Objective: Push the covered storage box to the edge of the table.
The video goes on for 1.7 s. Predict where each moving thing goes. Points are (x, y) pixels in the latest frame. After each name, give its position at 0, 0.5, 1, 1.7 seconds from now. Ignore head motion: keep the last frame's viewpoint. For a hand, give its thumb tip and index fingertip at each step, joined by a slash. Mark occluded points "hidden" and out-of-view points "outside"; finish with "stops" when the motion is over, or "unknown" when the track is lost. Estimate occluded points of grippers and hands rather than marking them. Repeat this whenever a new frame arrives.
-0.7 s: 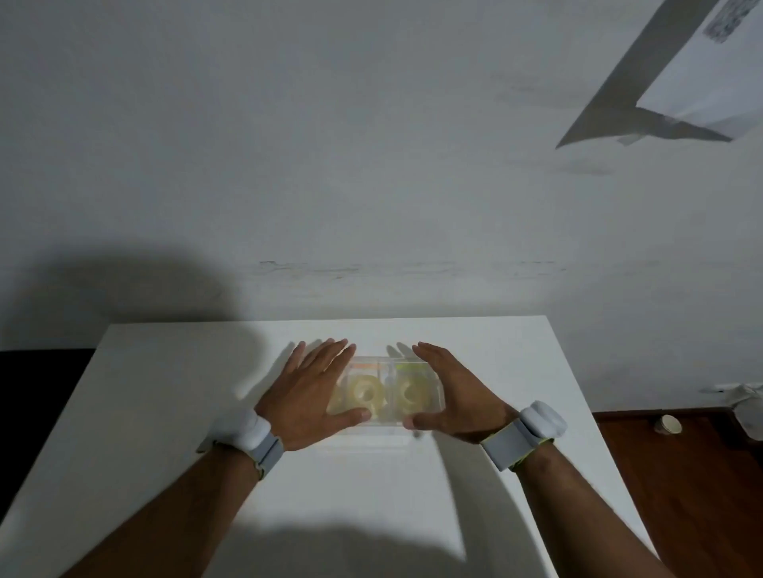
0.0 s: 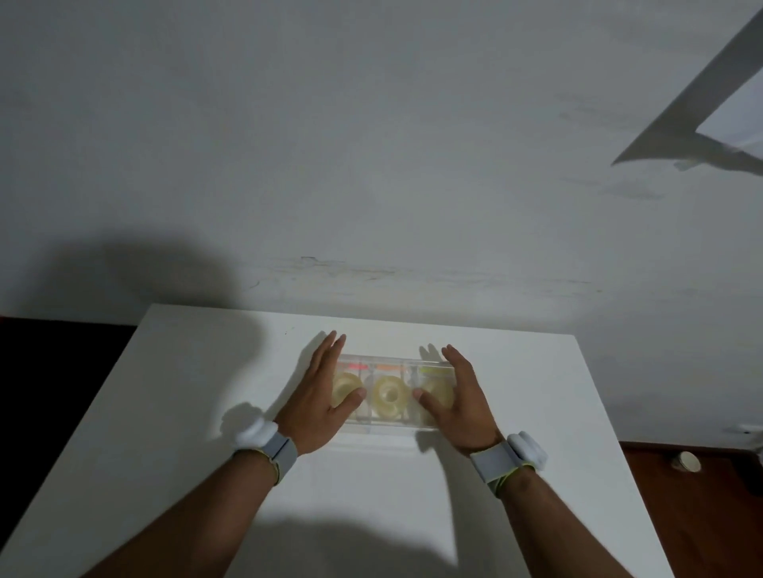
clear lidded storage box with tape rolls: (391, 393) (390, 391) (317, 356) (197, 326)
left hand: (361, 386)/(342, 337) (336, 373)/(334, 349) (257, 334)/(260, 315) (141, 299)/(147, 286)
right hand: (419, 393)/(443, 353) (452, 371)/(444, 362) (381, 333)/(371, 325) (260, 306)/(270, 295)

